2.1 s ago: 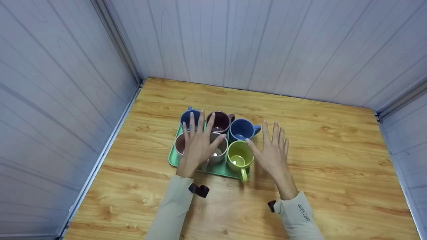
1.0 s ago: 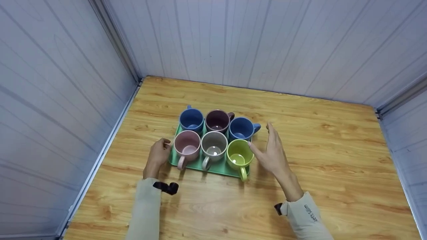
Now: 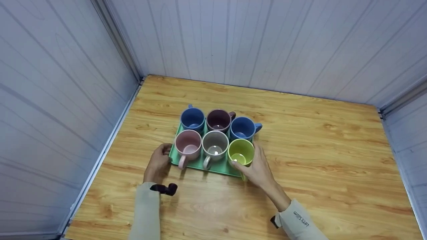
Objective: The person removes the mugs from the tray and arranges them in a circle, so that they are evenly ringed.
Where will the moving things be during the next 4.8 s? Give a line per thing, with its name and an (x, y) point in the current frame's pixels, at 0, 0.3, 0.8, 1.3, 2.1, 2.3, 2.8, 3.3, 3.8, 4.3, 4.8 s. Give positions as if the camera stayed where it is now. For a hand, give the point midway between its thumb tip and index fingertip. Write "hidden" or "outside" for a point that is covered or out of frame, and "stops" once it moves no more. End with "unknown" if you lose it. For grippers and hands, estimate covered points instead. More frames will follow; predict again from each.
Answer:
yellow-green mug: (241, 154) (240, 154) (240, 154) (244, 153) (274, 148) (284, 144) (303, 138) (309, 136) (313, 138) (313, 137) (311, 135)
right hand: (240, 149) (238, 150) (239, 149) (241, 152) (272, 146) (283, 143) (303, 135) (311, 133) (315, 134) (315, 133) (315, 130)

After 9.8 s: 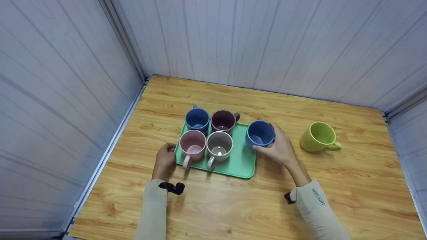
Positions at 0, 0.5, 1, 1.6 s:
blue mug: (260, 135) (269, 139) (277, 143) (291, 148)
right hand: (259, 133) (268, 137) (277, 142) (290, 146)

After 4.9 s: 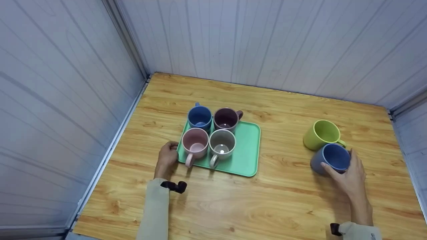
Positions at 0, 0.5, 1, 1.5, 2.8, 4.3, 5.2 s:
right hand: (337, 155) (333, 147) (317, 140) (297, 138) (254, 143) (224, 145) (221, 142)

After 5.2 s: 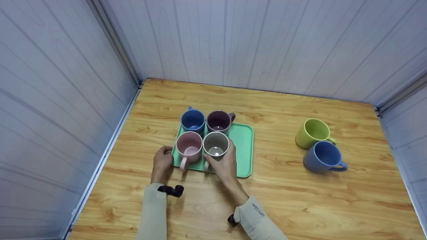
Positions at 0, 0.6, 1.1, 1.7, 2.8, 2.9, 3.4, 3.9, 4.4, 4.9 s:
light gray mug: (216, 146) (219, 148) (229, 148) (249, 155) (290, 166) (293, 167) (301, 171) (305, 173) (309, 174) (311, 175)
right hand: (214, 145) (217, 146) (228, 147) (248, 153) (292, 166) (294, 167) (302, 171) (307, 172) (311, 175) (316, 176)

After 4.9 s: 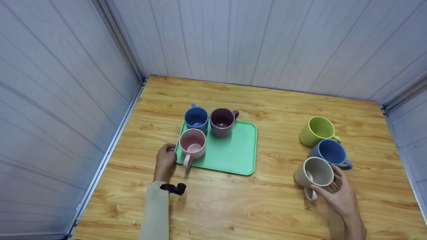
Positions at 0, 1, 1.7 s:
right hand: (320, 175) (323, 174) (325, 160)

